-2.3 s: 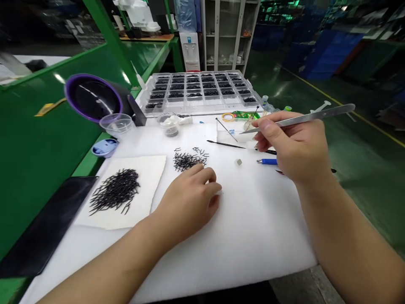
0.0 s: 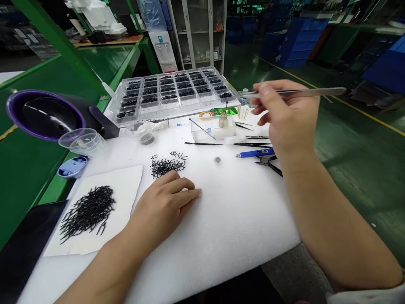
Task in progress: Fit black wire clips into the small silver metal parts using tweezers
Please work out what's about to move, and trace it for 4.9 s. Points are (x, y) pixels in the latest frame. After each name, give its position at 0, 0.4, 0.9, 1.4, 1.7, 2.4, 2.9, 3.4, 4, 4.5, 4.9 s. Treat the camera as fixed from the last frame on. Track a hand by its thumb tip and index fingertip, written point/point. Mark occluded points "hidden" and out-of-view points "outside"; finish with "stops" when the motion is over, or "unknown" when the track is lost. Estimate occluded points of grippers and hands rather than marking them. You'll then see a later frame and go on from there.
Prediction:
metal tweezers: (294, 93) (218, 158) (217, 160) (218, 159) (208, 171) (206, 177) (207, 175) stops
small silver metal part: (179, 198) (179, 198) (179, 198) (179, 198) (179, 198) (179, 199) (173, 198) (162, 188) (167, 192) (170, 193) (177, 195)
left hand: (195, 193)/(202, 194) (191, 194)/(199, 194) (191, 194)/(198, 195) (183, 188)/(187, 192) (172, 194)/(177, 190) (176, 203)/(179, 199) (169, 200)/(174, 196) (159, 192)/(160, 189) (161, 198)/(165, 194) (164, 200)/(169, 196) (175, 200)/(178, 199)
right hand: (260, 88)/(253, 93) (206, 172)/(203, 173) (207, 174)/(208, 176) (202, 179)/(203, 179) (191, 189)/(190, 190) (193, 190)/(188, 193) (192, 190)/(188, 194) (191, 190)/(188, 193) (191, 191)/(188, 194) (191, 190)/(187, 192) (186, 189)/(182, 194)

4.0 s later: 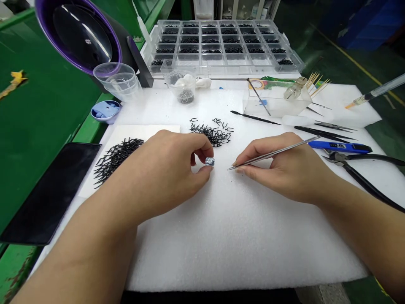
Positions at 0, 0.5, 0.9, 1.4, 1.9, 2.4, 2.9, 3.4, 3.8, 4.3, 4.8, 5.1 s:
metal tweezers: (273, 153) (273, 154) (297, 154) (292, 157) (291, 186) (298, 180) (289, 153) (288, 152) (287, 152) (287, 151) (287, 152) (291, 153)
small silver metal part: (209, 161) (212, 164) (221, 168) (222, 169) (224, 164) (224, 163) (224, 162) (224, 162) (223, 163) (223, 163) (224, 162) (226, 166)
left hand: (203, 166)/(207, 163) (206, 169)/(211, 167) (220, 173)/(220, 172) (223, 173)/(221, 172) (225, 168)/(227, 163) (225, 166)/(227, 162) (221, 168)/(225, 161) (223, 167)/(226, 161) (223, 167)/(225, 162) (223, 166)/(225, 162) (224, 167)/(224, 162) (227, 171)/(227, 165)
right hand: (242, 168)/(238, 170) (241, 167)/(237, 169) (244, 164)/(241, 169) (242, 168)/(237, 171) (243, 173)/(238, 177) (246, 169)/(242, 174) (259, 173)/(253, 174) stops

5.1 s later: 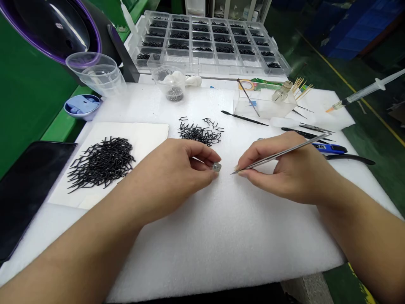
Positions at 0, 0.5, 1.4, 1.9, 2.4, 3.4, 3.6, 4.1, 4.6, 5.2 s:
metal tweezers: (278, 155) (276, 155) (276, 154) (302, 152) (299, 158) (303, 180) (296, 147) (281, 150) stops
left hand: (218, 172)/(218, 166) (219, 174)/(219, 170) (219, 174)/(220, 170) (221, 173)/(221, 172) (224, 174)/(224, 173) (223, 170)/(227, 169) (224, 170)/(223, 167) (225, 173)/(222, 169) stops
right hand: (248, 171)/(243, 174) (247, 171)/(241, 173) (248, 172)/(240, 174) (246, 165)/(243, 170) (243, 167)/(239, 174) (243, 174)/(236, 178) (253, 167)/(251, 171) (252, 171)/(248, 173) stops

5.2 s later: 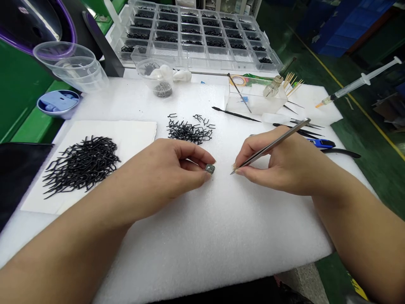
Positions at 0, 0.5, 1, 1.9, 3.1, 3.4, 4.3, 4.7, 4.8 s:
metal tweezers: (271, 147) (271, 147) (298, 157) (291, 162) (295, 158) (264, 164) (260, 167) (291, 141) (290, 140)
small silver metal part: (210, 169) (210, 166) (211, 166) (212, 169) (212, 167) (211, 165) (204, 156) (209, 158) (211, 160)
left hand: (210, 173)/(210, 166) (215, 172)/(210, 166) (214, 172)/(217, 170) (213, 173)/(221, 169) (216, 170)/(219, 162) (212, 171)/(217, 162) (211, 160)/(212, 151) (221, 167)/(212, 160) (223, 170)/(213, 163)
right hand: (242, 170)/(238, 172) (242, 169)/(239, 172) (238, 167)/(233, 173) (232, 172)/(227, 176) (237, 174)/(234, 180) (229, 178)/(225, 183) (229, 179)/(223, 186) (235, 160)/(238, 163) (234, 158)/(238, 161)

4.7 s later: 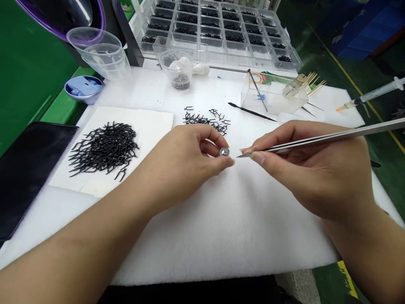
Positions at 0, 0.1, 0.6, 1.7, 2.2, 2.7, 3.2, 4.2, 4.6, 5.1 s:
metal tweezers: (320, 139) (319, 138) (311, 143) (306, 155) (313, 148) (321, 147) (321, 146) (326, 149) (332, 146) (337, 143)
left hand: (236, 162)/(227, 154) (239, 165)/(227, 157) (242, 163)/(227, 162) (236, 164)/(226, 162) (231, 162)/(233, 157) (229, 163)/(234, 159) (234, 164)/(234, 161) (232, 161)/(237, 155) stops
right hand: (253, 155)/(258, 159) (253, 153)/(258, 156) (248, 155)/(254, 159) (242, 162)/(246, 162) (240, 159)/(246, 161) (242, 159)/(248, 161) (242, 157)/(251, 160) (244, 159)/(250, 159) (247, 159)/(253, 158) (262, 149)/(268, 154)

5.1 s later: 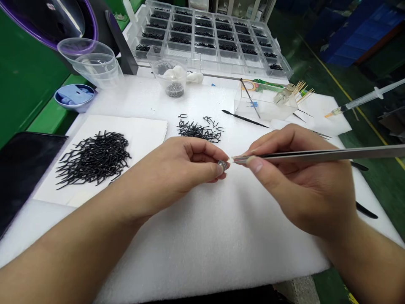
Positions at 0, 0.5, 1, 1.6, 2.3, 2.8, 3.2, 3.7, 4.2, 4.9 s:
metal tweezers: (321, 155) (341, 111) (276, 129) (279, 194) (299, 185) (273, 135) (234, 120) (220, 117) (263, 135) (260, 149)
small silver metal part: (222, 165) (217, 152) (219, 156) (224, 163) (223, 162) (203, 135) (185, 121) (201, 145) (219, 156) (221, 163)
small silver metal part: hidden (262, 143) (259, 138) (229, 162) (239, 152) (262, 145) hidden hidden hidden hidden
black wire clip: hidden hidden hidden hidden hidden hidden hidden hidden (232, 147) (233, 165)
left hand: (227, 171)/(231, 165) (227, 159)/(220, 151) (227, 163)/(223, 156) (232, 170)/(236, 165) (233, 170)/(231, 162) (217, 144)/(208, 137) (202, 129)/(194, 122) (213, 153)/(209, 147) (229, 160)/(226, 152) (231, 169)/(229, 166)
right hand: (254, 159)/(260, 165) (290, 123)/(275, 121) (258, 145)/(253, 138) (238, 169)/(227, 160) (244, 165)/(240, 151) (260, 146)/(259, 142) (232, 133)/(223, 133) (223, 130)/(227, 133) (237, 149)/(229, 146) (241, 168)/(236, 172)

